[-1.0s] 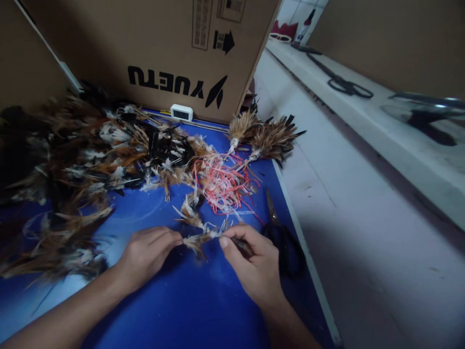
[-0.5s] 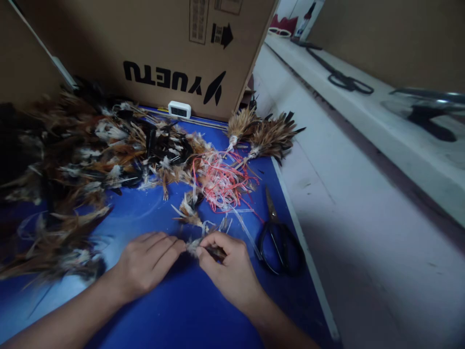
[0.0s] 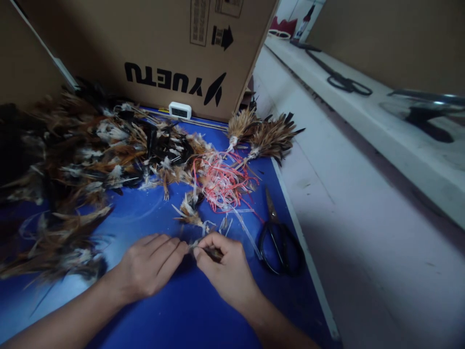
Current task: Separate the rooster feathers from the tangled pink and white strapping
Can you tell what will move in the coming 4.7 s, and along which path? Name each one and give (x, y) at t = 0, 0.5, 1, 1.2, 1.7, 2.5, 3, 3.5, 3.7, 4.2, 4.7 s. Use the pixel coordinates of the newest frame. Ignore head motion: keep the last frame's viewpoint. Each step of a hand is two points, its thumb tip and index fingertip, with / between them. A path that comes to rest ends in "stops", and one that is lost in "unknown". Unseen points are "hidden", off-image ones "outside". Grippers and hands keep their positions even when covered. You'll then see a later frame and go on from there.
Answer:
bunch of brown rooster feathers: (198, 250) (200, 249) (177, 224) (174, 219) (152, 203) (153, 200) (158, 200) (163, 202) (164, 202) (164, 201) (169, 206)
brown, black and white feather clump: (189, 213) (189, 213) (189, 213) (189, 213) (189, 213) (179, 218) (184, 216) (188, 206) (190, 207) (177, 251) (177, 251)
short white strapping piece: (193, 246) (194, 244) (212, 229) (208, 229) hidden hidden (223, 239) stops
left hand: (177, 256)/(186, 248) (177, 252)/(187, 248) (165, 224)/(164, 234) (165, 225)/(160, 231) (155, 213)/(153, 223) (155, 210)/(152, 223) (158, 211)/(155, 224) (163, 213)/(160, 224) (163, 213)/(160, 223) (161, 213)/(159, 226) (164, 218)/(162, 229)
right hand: (198, 252)/(199, 258) (196, 251)/(199, 257) (224, 229)/(222, 241) (215, 226)/(215, 236) (201, 224)/(199, 223) (183, 229)/(184, 226) (190, 211)/(186, 210) (200, 196)/(200, 198) (200, 194)/(201, 192) (202, 193)/(199, 187) (178, 217)/(175, 225)

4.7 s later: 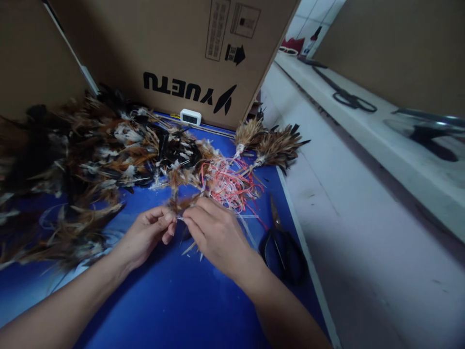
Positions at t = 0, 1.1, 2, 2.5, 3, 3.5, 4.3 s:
bunch of brown rooster feathers: (180, 206) (179, 210) (185, 208) (179, 206) (172, 203) (157, 187) (158, 189)
brown, black and white feather clump: (194, 245) (194, 245) (194, 245) (194, 245) (202, 213) (158, 270) (146, 287)
long black feather: hidden hidden hidden hidden hidden (196, 211) (208, 191)
left hand: (175, 216)/(172, 227) (179, 219)/(174, 231) (176, 215)/(172, 227) (172, 215)/(168, 227) (170, 212)/(165, 223) (155, 204)/(145, 211) (157, 204)/(149, 213)
right hand: (189, 216)/(185, 224) (185, 220)/(185, 228) (211, 203)/(206, 207) (209, 221)/(202, 223) (218, 213)/(215, 215) (183, 255)/(170, 248) (209, 196)/(209, 198)

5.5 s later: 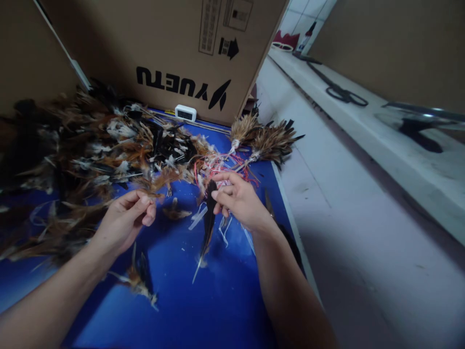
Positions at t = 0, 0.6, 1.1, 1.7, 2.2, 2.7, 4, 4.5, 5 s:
bunch of brown rooster feathers: (154, 185) (155, 186) (153, 185) (155, 186) (161, 187) (161, 188) (174, 205) (173, 198) (164, 190)
long black feather: (209, 221) (217, 230) (215, 236) (213, 243) stops
small brown feather tuft: (176, 212) (176, 212) (176, 212) (182, 207) (200, 189) (201, 191) (187, 200) (200, 189) (194, 195)
left hand: (154, 200)/(142, 210) (155, 201)/(143, 211) (153, 200)/(144, 209) (154, 200)/(145, 210) (158, 201)/(151, 211) (159, 202)/(153, 212) (172, 216)/(172, 218) (169, 209)/(169, 213) (163, 203)/(159, 209)
right hand: (212, 193)/(213, 182) (212, 200)/(215, 193) (192, 212)/(187, 211) (195, 211)/(193, 212) (198, 198)/(203, 202) (198, 198)/(205, 201) (178, 208)/(187, 206) (196, 191)/(199, 195) (187, 199)/(195, 199)

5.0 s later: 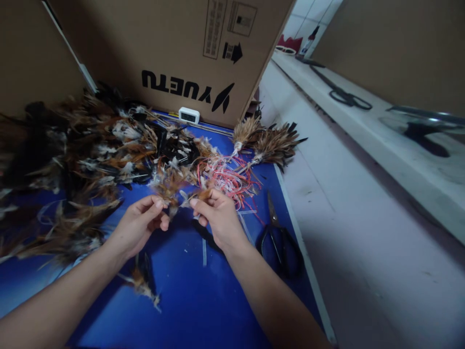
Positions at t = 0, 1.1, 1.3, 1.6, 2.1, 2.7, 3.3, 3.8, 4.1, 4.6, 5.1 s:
bunch of brown rooster feathers: (169, 191) (174, 197) (177, 199) (177, 199) (174, 198) (182, 202) (180, 203) (181, 205) (185, 210) stops
left hand: (167, 204)/(162, 210) (170, 207)/(168, 213) (172, 209)/(171, 215) (173, 209)/(171, 216) (170, 207)/(166, 214) (174, 210)/(170, 217) (173, 208)/(169, 215) (175, 211)/(171, 219) (179, 216)/(175, 225) stops
right hand: (191, 200)/(199, 201) (181, 206)/(187, 212) (182, 204)/(188, 212) (180, 206)/(186, 213) (179, 207)/(185, 213) (173, 213)/(184, 210) (176, 215)/(182, 214) (178, 215)/(183, 218) (184, 219)/(189, 222) (184, 220)/(189, 224) (185, 221)/(189, 230)

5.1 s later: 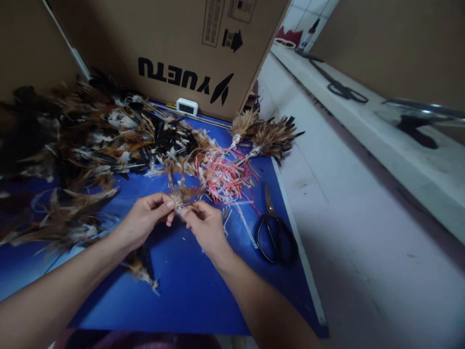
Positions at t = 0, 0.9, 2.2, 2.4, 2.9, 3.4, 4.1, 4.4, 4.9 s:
right hand: (183, 209)/(187, 218) (196, 199)/(197, 207) (194, 202)/(194, 209) (191, 203)/(193, 209) (190, 204)/(196, 204) (184, 210)/(193, 207) (184, 214)/(192, 206) (185, 211)/(194, 203) (177, 226)/(184, 222)

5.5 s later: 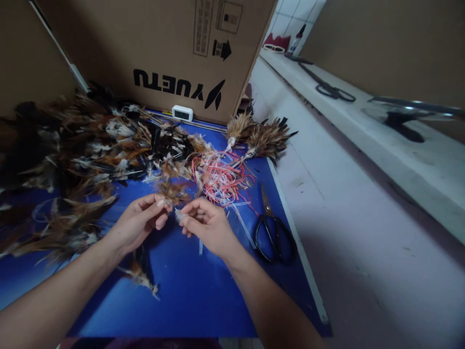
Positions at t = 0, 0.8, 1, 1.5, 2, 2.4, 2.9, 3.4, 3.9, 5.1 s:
bunch of brown rooster feathers: (172, 193) (176, 201) (177, 202) (180, 205) (181, 207) (181, 208) (182, 207) (176, 200) (147, 178) hidden
left hand: (168, 202)/(169, 210) (169, 211)/(170, 219) (171, 211)/(172, 219) (173, 214)/(175, 222) (175, 215)/(177, 222) (176, 215)/(178, 223) (176, 215)/(177, 222) (170, 208)/(170, 217) (148, 196)/(146, 203) unknown
right hand: (181, 220)/(183, 217) (189, 208)/(192, 204) (186, 212)/(190, 206) (182, 217)/(182, 212) (182, 219)/(182, 213) (181, 218)/(181, 214) (181, 217)/(180, 214) (199, 200)/(201, 195) (212, 199)/(208, 198) (227, 253)/(217, 252)

